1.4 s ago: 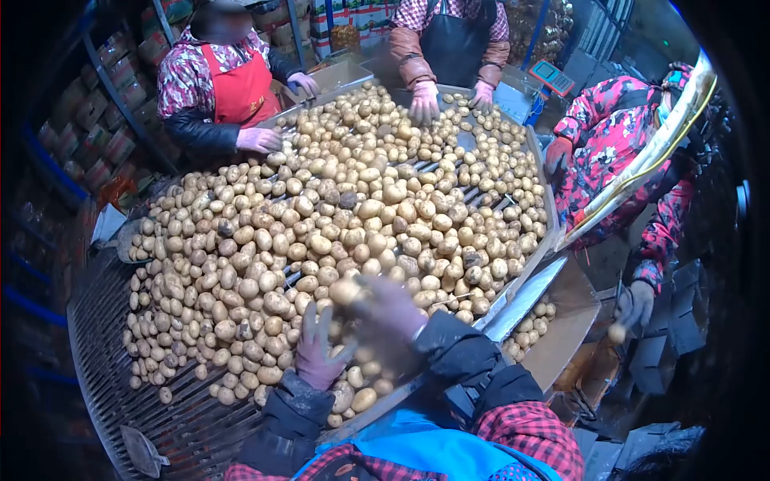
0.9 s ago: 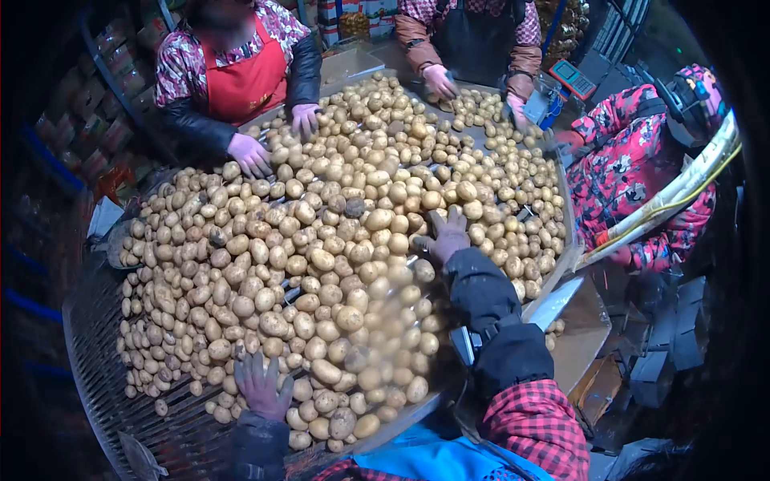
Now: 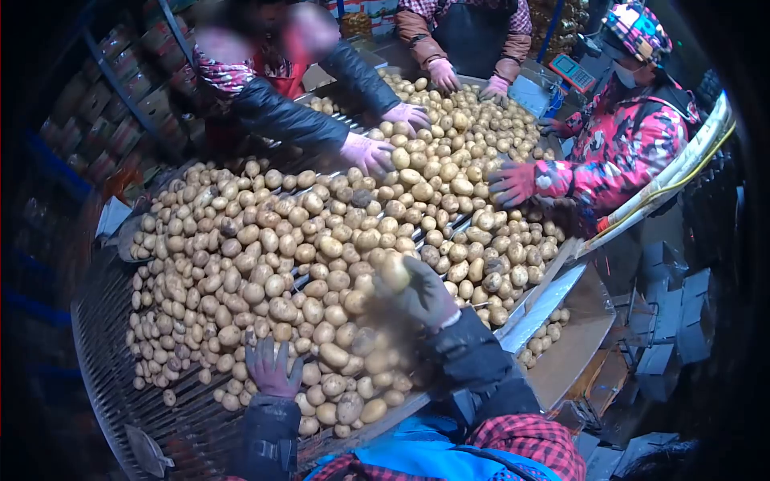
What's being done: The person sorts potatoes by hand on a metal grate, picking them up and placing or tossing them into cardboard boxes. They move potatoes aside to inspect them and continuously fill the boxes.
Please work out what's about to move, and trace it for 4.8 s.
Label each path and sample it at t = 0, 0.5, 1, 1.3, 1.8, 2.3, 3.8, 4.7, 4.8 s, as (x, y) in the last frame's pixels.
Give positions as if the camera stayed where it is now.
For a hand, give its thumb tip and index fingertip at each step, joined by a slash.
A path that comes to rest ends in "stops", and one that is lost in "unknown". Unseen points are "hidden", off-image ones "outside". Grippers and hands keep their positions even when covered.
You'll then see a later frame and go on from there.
pale yellow potato: (395, 274) (463, 341) (530, 435) (541, 446) (547, 432) hidden hidden hidden hidden
left hand: (298, 363)/(284, 344) (292, 356)/(279, 338) (291, 354)/(281, 334) (290, 354)/(282, 335) (292, 355)/(282, 336) (299, 363)/(287, 346) (300, 361)/(286, 346) (299, 364)/(286, 347) (308, 378)/(291, 357)
right hand: (396, 262)/(388, 256) (473, 338)/(460, 327) (539, 438)/(536, 426) (548, 448)/(548, 436) (556, 434)/(556, 424) (502, 361)/(514, 339) (373, 219)/(372, 200) (414, 313)/(408, 305) (415, 349)/(409, 337)

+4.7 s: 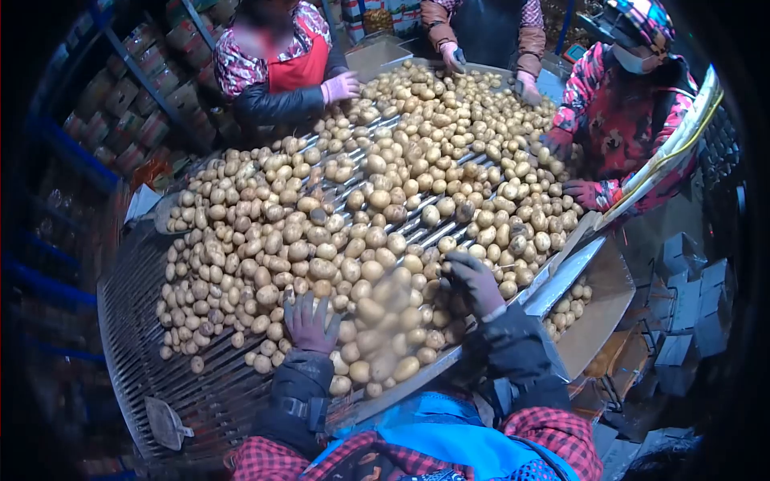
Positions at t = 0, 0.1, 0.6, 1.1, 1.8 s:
left hand: (337, 319)/(325, 301) (345, 329)/(331, 307) (352, 353)/(354, 331) (336, 359)/(343, 346) (372, 369)/(388, 354)
right hand: (448, 266)/(442, 260) (449, 297)/(443, 288) (476, 262)/(489, 239) (509, 250)/(513, 237) (521, 237)/(531, 212)

